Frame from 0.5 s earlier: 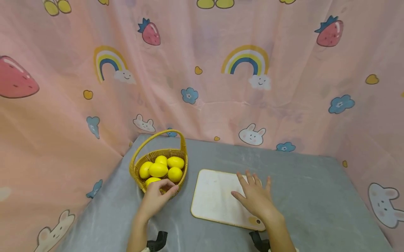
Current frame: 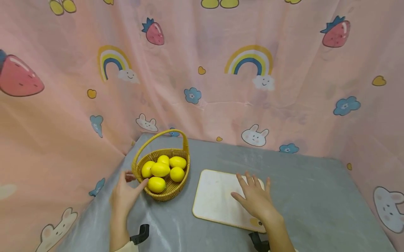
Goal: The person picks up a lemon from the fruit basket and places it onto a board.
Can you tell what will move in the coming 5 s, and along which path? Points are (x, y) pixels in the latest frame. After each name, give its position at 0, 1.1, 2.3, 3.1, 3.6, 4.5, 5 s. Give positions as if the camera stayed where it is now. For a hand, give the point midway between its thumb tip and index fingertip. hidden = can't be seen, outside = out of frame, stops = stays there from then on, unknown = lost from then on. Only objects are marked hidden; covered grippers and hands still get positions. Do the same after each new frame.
left hand: (149, 176) (157, 172) (156, 175) stops
right hand: (239, 182) (234, 185) (184, 175) (176, 169) (166, 167) stops

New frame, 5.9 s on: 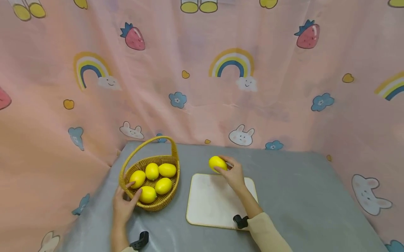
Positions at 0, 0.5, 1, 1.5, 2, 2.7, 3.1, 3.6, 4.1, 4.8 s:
yellow lemon: (218, 165) (248, 175) (251, 180) (249, 181) (246, 183) stops
right hand: (222, 161) (252, 171) (256, 176) (253, 178) (251, 178) (252, 178) (250, 177) (238, 162) (187, 167) (160, 182)

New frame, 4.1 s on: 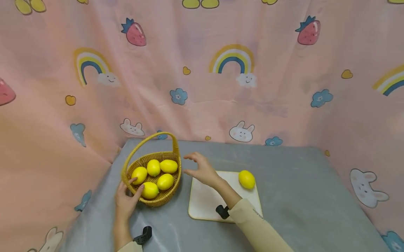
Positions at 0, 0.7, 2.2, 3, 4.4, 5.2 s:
yellow lemon: (150, 190) (150, 190) (147, 190) (167, 168) (225, 173) (226, 178)
right hand: (189, 164) (162, 178) (151, 189) (170, 167) (229, 171) (229, 177)

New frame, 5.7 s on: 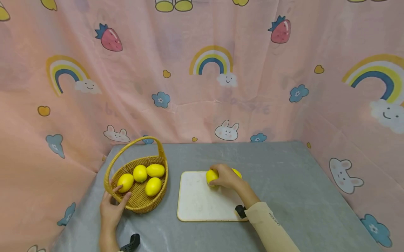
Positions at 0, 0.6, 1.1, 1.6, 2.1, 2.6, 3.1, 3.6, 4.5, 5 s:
yellow lemon: (213, 178) (211, 179) (206, 181) (202, 184) (213, 179) stops
right hand: (215, 175) (215, 175) (213, 173) (206, 182) (216, 178) (217, 178) (216, 178) (210, 165) (163, 175) (154, 181)

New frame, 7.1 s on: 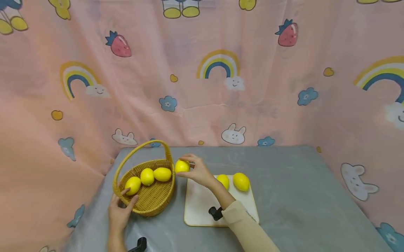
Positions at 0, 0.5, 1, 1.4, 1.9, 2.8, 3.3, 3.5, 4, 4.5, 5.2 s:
yellow lemon: (182, 167) (197, 166) (198, 170) (200, 175) (202, 179) (203, 182) (204, 182) stops
right hand: (184, 165) (198, 164) (199, 167) (201, 173) (203, 179) (203, 182) (204, 180) (203, 179) (195, 172) (179, 171) (160, 174)

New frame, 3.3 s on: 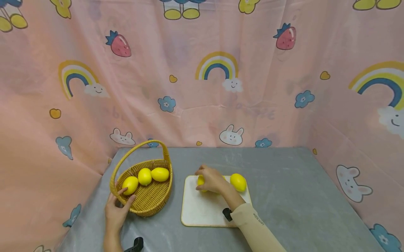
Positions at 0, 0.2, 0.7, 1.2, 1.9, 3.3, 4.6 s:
yellow lemon: (130, 185) (130, 185) (130, 185) (130, 185) (130, 185) (128, 188) (142, 202)
right hand: (201, 181) (201, 179) (193, 173) (177, 171) (158, 174) (133, 183) (146, 201)

